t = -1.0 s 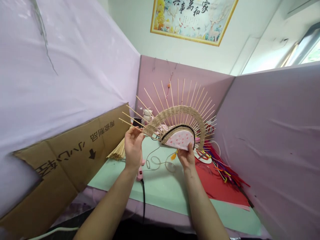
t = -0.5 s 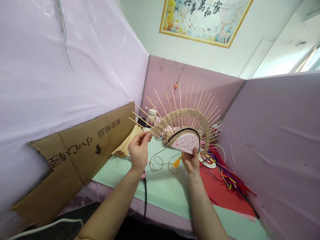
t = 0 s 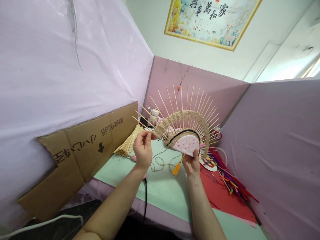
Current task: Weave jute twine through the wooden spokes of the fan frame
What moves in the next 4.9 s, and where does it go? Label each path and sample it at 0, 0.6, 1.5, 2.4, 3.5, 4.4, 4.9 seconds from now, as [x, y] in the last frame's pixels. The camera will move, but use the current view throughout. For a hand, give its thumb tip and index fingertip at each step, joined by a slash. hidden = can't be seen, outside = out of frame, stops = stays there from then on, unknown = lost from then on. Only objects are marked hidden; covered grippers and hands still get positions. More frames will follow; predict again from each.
woven fan frame with wooden spokes: [185, 128] [187, 128] [185, 130] [185, 129] [179, 126] [186, 125] [190, 132]
jute twine strand: [158, 161] [158, 160] [157, 160] [156, 162] [176, 170] [183, 172] [181, 171]
left hand: [150, 133]/[151, 134] [150, 135]/[147, 132] [148, 138]/[148, 136] [150, 133]/[145, 131] [179, 142]/[179, 129] [180, 140]/[181, 126] [184, 145]/[186, 128]
right hand: [196, 148]/[195, 145] [196, 148]/[197, 145] [196, 148]/[196, 145] [194, 149]/[194, 145] [193, 149]/[192, 150] [182, 149]/[182, 144] [194, 145]/[195, 145]

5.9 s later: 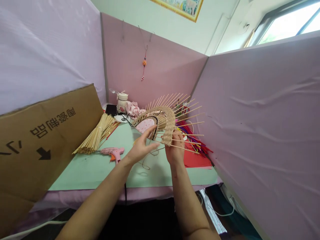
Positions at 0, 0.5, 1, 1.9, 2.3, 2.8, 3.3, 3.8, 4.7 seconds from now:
woven fan frame with wooden spokes: [157, 120] [156, 122] [159, 124] [158, 124] [158, 125] [159, 125] [158, 125] [157, 125] [156, 127]
jute twine strand: [151, 163] [150, 171] [175, 149] [179, 157] [172, 159] [173, 159] [171, 160] [176, 156] [173, 152]
left hand: [158, 143]/[157, 127] [157, 137]/[162, 142] [163, 144]/[168, 143] [164, 146]/[169, 147] [167, 146]/[171, 148] [166, 147]/[168, 150] [165, 147]/[167, 149] [164, 147]/[166, 148] [166, 151]/[167, 151]

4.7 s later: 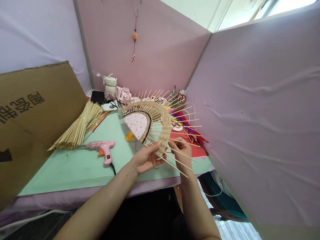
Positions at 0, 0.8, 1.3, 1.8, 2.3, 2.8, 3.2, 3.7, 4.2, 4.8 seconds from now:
jute twine strand: [169, 145] [184, 150] [185, 151] [180, 140] [170, 139] [170, 135] [170, 132] [170, 135] [169, 136] [180, 133]
right hand: [168, 141]/[171, 144] [200, 153]/[203, 149] [201, 152]/[206, 149] [191, 139]/[194, 138] [170, 128]/[170, 131] [172, 128]/[172, 131] [173, 129]/[173, 131] [175, 131]/[175, 133] [174, 134]/[174, 136] [197, 134]/[194, 132]

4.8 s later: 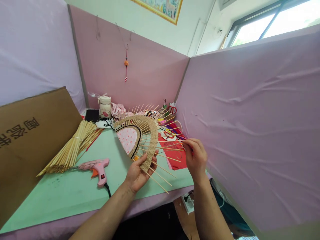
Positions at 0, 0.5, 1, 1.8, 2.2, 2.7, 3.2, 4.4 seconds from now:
jute twine strand: [171, 145] [171, 143] [160, 141] [164, 138] [168, 132] [167, 133] [156, 132] [155, 139]
right hand: [185, 144]/[182, 143] [184, 138]/[183, 137] [158, 134]/[158, 137] [168, 133]/[172, 139] [180, 128]/[178, 128] [177, 123]/[176, 126] [152, 126]/[150, 128] [153, 130]/[155, 128]

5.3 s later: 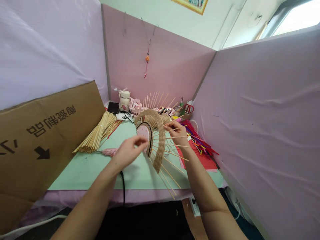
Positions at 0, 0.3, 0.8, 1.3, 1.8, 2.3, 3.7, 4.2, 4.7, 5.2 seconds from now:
woven fan frame with wooden spokes: [153, 131] [151, 133] [149, 134] [148, 133] stops
jute twine strand: [169, 144] [165, 146] [162, 146] [162, 146] [162, 133] [160, 121] hidden [160, 146] [163, 128] [160, 124]
left hand: [150, 145]/[150, 145] [157, 132]/[160, 123] [152, 133]/[157, 126] [155, 133]/[155, 127] [151, 133]/[152, 128] [154, 134]/[157, 129] [149, 129]/[155, 127] [151, 128]/[153, 126] [149, 129]/[147, 120] [149, 129]/[151, 120]
right hand: [165, 127]/[164, 127] [159, 129]/[159, 130] [155, 128]/[155, 129] [154, 129]/[159, 126] [170, 117]/[173, 113] [168, 107]/[169, 104] unknown

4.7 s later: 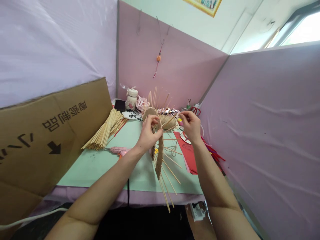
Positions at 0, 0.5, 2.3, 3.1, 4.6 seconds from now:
jute twine strand: [174, 131] [172, 126] [168, 142] [169, 134] [173, 127]
left hand: [160, 130]/[159, 121] [160, 130]/[162, 121] [158, 125]/[162, 121] [162, 127]/[164, 125] [166, 129]/[168, 129]
right hand: [180, 115]/[179, 115] [179, 107]/[178, 109] [159, 121]/[158, 121] [164, 107]/[167, 112] [173, 104]/[174, 107]

